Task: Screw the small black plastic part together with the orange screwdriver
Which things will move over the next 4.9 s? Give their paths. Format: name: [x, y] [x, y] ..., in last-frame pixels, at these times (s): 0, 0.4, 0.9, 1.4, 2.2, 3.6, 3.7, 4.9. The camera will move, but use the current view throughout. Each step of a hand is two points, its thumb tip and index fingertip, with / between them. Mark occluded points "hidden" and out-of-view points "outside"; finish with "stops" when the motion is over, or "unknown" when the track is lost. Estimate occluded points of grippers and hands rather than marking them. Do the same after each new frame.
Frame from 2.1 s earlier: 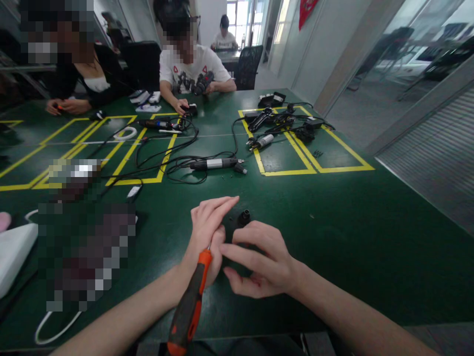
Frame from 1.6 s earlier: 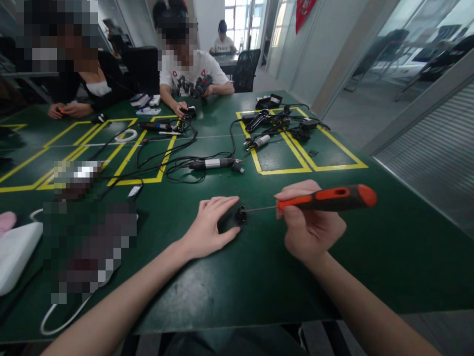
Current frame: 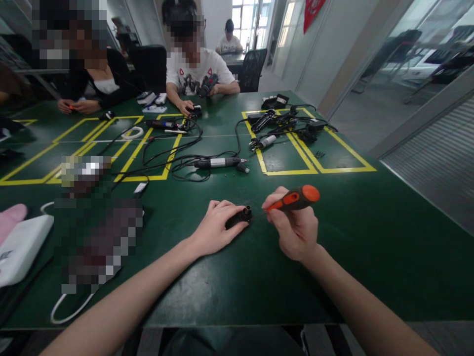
orange and black screwdriver: [287, 202] [293, 201] [289, 193] [287, 191] [275, 187] [274, 185] [276, 185] [271, 188]
right hand: [267, 209]/[260, 210] [270, 210]/[263, 210] [270, 202]/[262, 205] [268, 201]/[261, 206] [257, 202]/[247, 188] [260, 205]/[261, 188] [261, 205]/[262, 189] [255, 206]/[253, 193]

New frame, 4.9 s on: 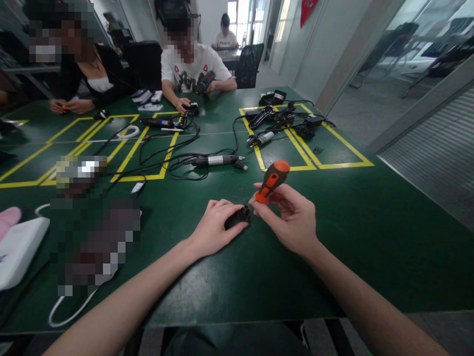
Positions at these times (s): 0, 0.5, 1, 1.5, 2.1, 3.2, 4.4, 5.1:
left hand: [246, 224]/[246, 215] [246, 225]/[246, 216] [247, 224]/[246, 216] [246, 224]/[246, 218] [246, 224]/[246, 217] [246, 224]/[247, 216] [247, 226]/[244, 217] [226, 217]/[229, 204]
right hand: [253, 203]/[251, 191] [254, 203]/[251, 184] [253, 200]/[241, 190] [250, 206]/[245, 190] [251, 204]/[246, 190] [252, 208]/[245, 200] [246, 206]/[256, 206] [250, 202]/[248, 188]

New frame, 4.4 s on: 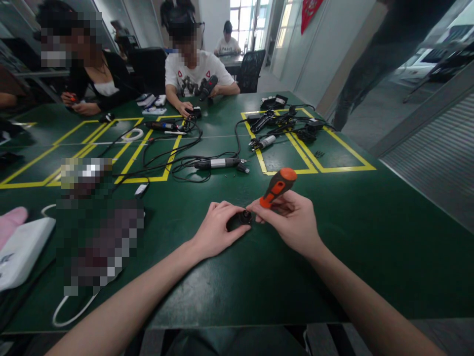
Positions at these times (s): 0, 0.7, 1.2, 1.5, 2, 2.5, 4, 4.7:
orange and black screwdriver: [274, 190] [270, 184] [264, 180] [264, 177] [259, 191] [261, 187] [272, 196] [273, 184]
left hand: [249, 229]/[247, 220] [228, 220]/[231, 207] [206, 213]/[215, 212] [217, 215]/[222, 216] [205, 208]/[215, 207] [190, 194]/[197, 193] [244, 229]/[245, 218] [244, 229]/[246, 217]
right hand: [249, 209]/[259, 209] [253, 205]/[251, 191] [251, 204]/[249, 197] [256, 199]/[251, 184] [249, 210]/[251, 206] [249, 211]/[250, 204] [250, 211]/[254, 207] [257, 204]/[254, 191]

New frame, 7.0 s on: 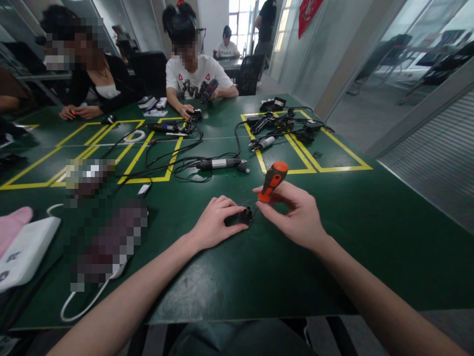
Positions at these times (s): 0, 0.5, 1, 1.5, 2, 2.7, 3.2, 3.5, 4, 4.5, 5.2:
orange and black screwdriver: [270, 185] [277, 189] [273, 190] [278, 190] [281, 187] [278, 186] [277, 182] [280, 192] [283, 193] [279, 181] [283, 192]
right hand: [257, 203]/[251, 197] [260, 208]/[257, 198] [260, 208]/[258, 194] [260, 206]/[261, 216] [262, 204]/[259, 209] [260, 205]/[256, 207] [264, 200]/[257, 199] [256, 207]/[263, 209] [256, 209]/[262, 213] [263, 202]/[259, 201] [259, 208]/[265, 217]

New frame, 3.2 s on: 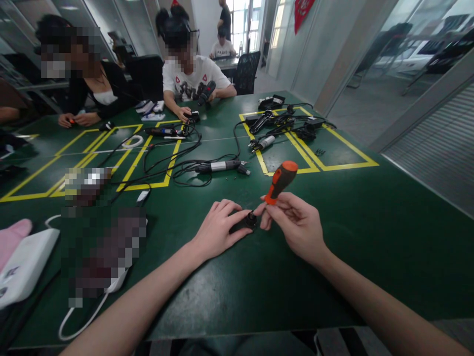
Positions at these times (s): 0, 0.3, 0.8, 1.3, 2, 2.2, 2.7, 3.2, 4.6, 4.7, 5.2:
orange and black screwdriver: [278, 185] [282, 196] [286, 197] [280, 184] [286, 196] [279, 190] [281, 189] [285, 195] [286, 192] [281, 187] [280, 189]
right hand: [266, 205]/[259, 203] [258, 213]/[265, 214] [258, 214]/[264, 218] [264, 208]/[260, 206] [261, 213]/[268, 223] [262, 210]/[263, 212] [261, 211]/[263, 210] [261, 214]/[262, 215] [260, 210]/[266, 214] [261, 209]/[262, 211] [262, 208]/[260, 211]

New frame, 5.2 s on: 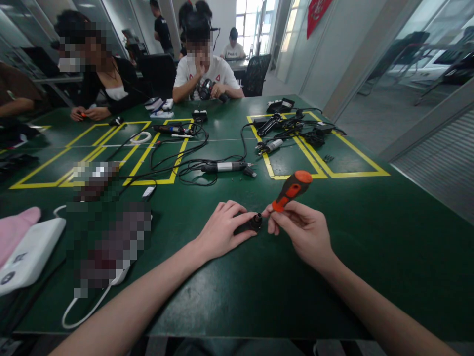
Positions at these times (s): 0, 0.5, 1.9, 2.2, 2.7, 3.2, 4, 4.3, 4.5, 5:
orange and black screwdriver: [288, 193] [287, 192] [288, 196] [288, 193] [283, 211] [296, 208] [296, 198] [288, 192] [297, 202] [294, 189]
right hand: [269, 211]/[266, 214] [270, 213]/[265, 216] [266, 216]/[272, 215] [268, 215]/[271, 214] [265, 221]/[267, 227] [266, 219]/[267, 224] [268, 214]/[272, 218] [272, 212]/[264, 214] [268, 214]/[269, 221] [276, 208]/[274, 210]

